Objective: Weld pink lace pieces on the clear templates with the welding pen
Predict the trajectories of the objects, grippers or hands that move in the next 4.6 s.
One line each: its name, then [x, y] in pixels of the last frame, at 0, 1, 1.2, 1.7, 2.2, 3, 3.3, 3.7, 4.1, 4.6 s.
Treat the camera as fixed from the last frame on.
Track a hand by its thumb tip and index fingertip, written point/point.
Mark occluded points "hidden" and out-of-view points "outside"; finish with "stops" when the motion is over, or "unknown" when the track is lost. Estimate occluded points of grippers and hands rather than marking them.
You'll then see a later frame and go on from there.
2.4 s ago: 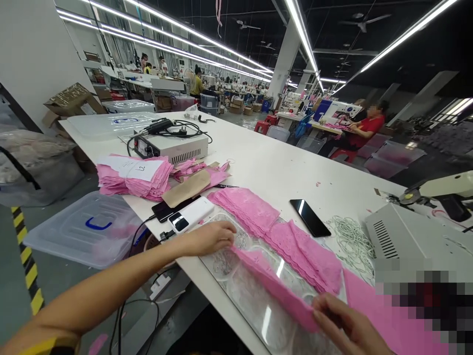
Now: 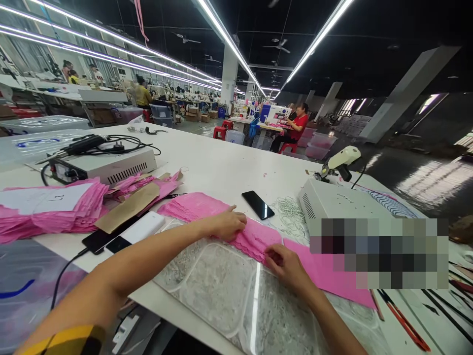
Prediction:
pink lace piece: [257, 238] [258, 239] [259, 239] [255, 235] [256, 237] [229, 266] [220, 276] [232, 272] [273, 256] [323, 322]
pink lace piece: hidden hidden hidden hidden hidden [219, 281] [210, 294] [218, 294] [217, 278] [210, 271]
left hand: [235, 234]/[236, 235] [246, 244]/[246, 244] [247, 247]/[246, 247] [247, 242]/[245, 243] [231, 225]/[233, 228] [186, 259]/[195, 260] [180, 276]/[192, 273] [198, 307]/[212, 293] [197, 306]/[210, 293] [236, 298]/[235, 282]
right hand: [268, 257]/[264, 256] [266, 259]/[265, 263] [267, 257]/[266, 261] [260, 249]/[261, 252] [278, 254]/[273, 253] [243, 309]/[232, 315] [239, 292]/[233, 291] [240, 249]/[240, 253] [283, 249]/[284, 254] [327, 310]/[326, 306]

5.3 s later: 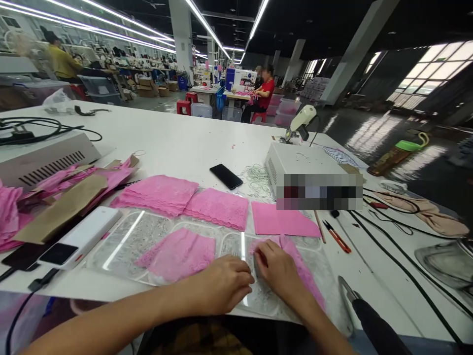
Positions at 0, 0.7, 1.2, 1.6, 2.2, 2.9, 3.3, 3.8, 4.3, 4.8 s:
pink lace piece: [294, 264] [280, 261] [288, 272] [293, 274] [275, 262] [277, 263] [276, 261] [278, 261] [296, 273] [292, 272]
left hand: [250, 289]/[251, 292] [259, 290]/[257, 261] [248, 275]/[253, 278] [276, 303]/[284, 288] [316, 290]/[316, 294] [309, 285]/[311, 290] [312, 290]/[312, 293] [322, 295]/[321, 300] [275, 296]/[274, 298] [273, 307]/[271, 303]
right hand: [259, 252]/[257, 255] [313, 249]/[314, 252] [326, 273]/[327, 279] [327, 288]/[323, 289] [325, 295]/[320, 297] [326, 296]/[319, 297] [327, 296]/[319, 297] [326, 295]/[319, 298] [300, 300]/[296, 302] [284, 298]/[281, 305]

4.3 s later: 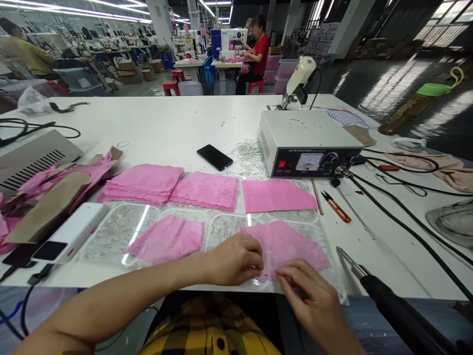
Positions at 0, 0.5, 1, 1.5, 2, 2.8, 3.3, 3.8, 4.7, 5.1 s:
pink lace piece: [283, 248] [280, 248] [276, 251] [276, 254] [275, 250] [271, 253] [272, 257] [251, 260] [259, 250] [259, 250]
pink lace piece: [167, 240] [167, 240] [167, 240] [167, 240] [167, 240] [167, 240] [167, 240] [173, 249] [165, 248] [163, 247]
left hand: [261, 272]/[261, 274] [260, 282]/[259, 278] [243, 266]/[246, 261] [243, 243]/[243, 241] [243, 266]/[244, 261] [237, 261]/[241, 251] [231, 253]/[241, 249] [172, 231]/[184, 221] [167, 249]/[175, 230] [173, 265]/[177, 233]
right hand: [285, 275]/[280, 278] [271, 273]/[267, 280] unknown

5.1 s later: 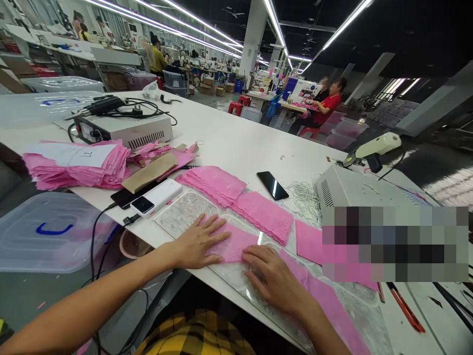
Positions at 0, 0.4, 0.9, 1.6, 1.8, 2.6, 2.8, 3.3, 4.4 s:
pink lace piece: [318, 296] [318, 296] [316, 305] [310, 303] stops
pink lace piece: [231, 244] [228, 242] [226, 253] stops
plain pink fabric piece: [331, 252] [331, 252] [331, 252] [331, 252] [331, 252] [331, 250] [331, 249] [333, 251] [322, 298]
left hand: [222, 262]/[231, 234] [225, 273]/[236, 240] [240, 308]/[265, 294] [283, 289]/[295, 283] [291, 289]/[298, 282] [317, 250]/[314, 242] [318, 249]/[315, 242] [323, 247]/[320, 243] [290, 287]/[289, 292]
right hand: [249, 271]/[240, 263] [269, 284]/[261, 266] [346, 301]/[336, 288] [356, 333]/[348, 309] [367, 333]/[360, 312] [358, 276]/[350, 269] [337, 267]/[334, 257] [321, 256]/[323, 245] [355, 348]/[343, 320]

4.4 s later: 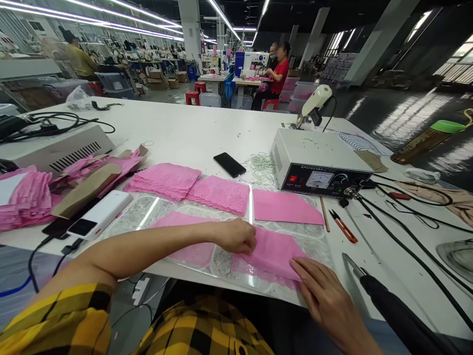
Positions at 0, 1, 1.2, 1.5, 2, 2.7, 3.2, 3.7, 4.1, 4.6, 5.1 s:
plain pink fabric piece: [273, 251] [249, 221] [192, 242] [182, 238] [189, 235] [177, 241] [184, 237] [180, 224] stops
plain pink fabric piece: [275, 259] [260, 254] [256, 253] [258, 255] [258, 255] [258, 255] [261, 250] [273, 253] [278, 253] [282, 254] [284, 255]
left hand: [247, 253]/[246, 258] [234, 213]/[231, 218] [184, 214]/[178, 222] [168, 227]/[164, 234] [174, 217]/[170, 225] [148, 237]/[148, 245] [181, 251]/[191, 231] [242, 251]/[240, 255] [251, 265]/[263, 257] [256, 263]/[276, 253] [263, 265]/[283, 257]

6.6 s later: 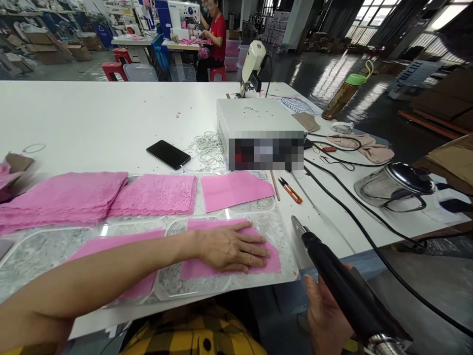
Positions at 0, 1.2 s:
black welding pen: [344, 288] [392, 306]
right hand: [300, 276]/[326, 261] [413, 317]/[383, 284]

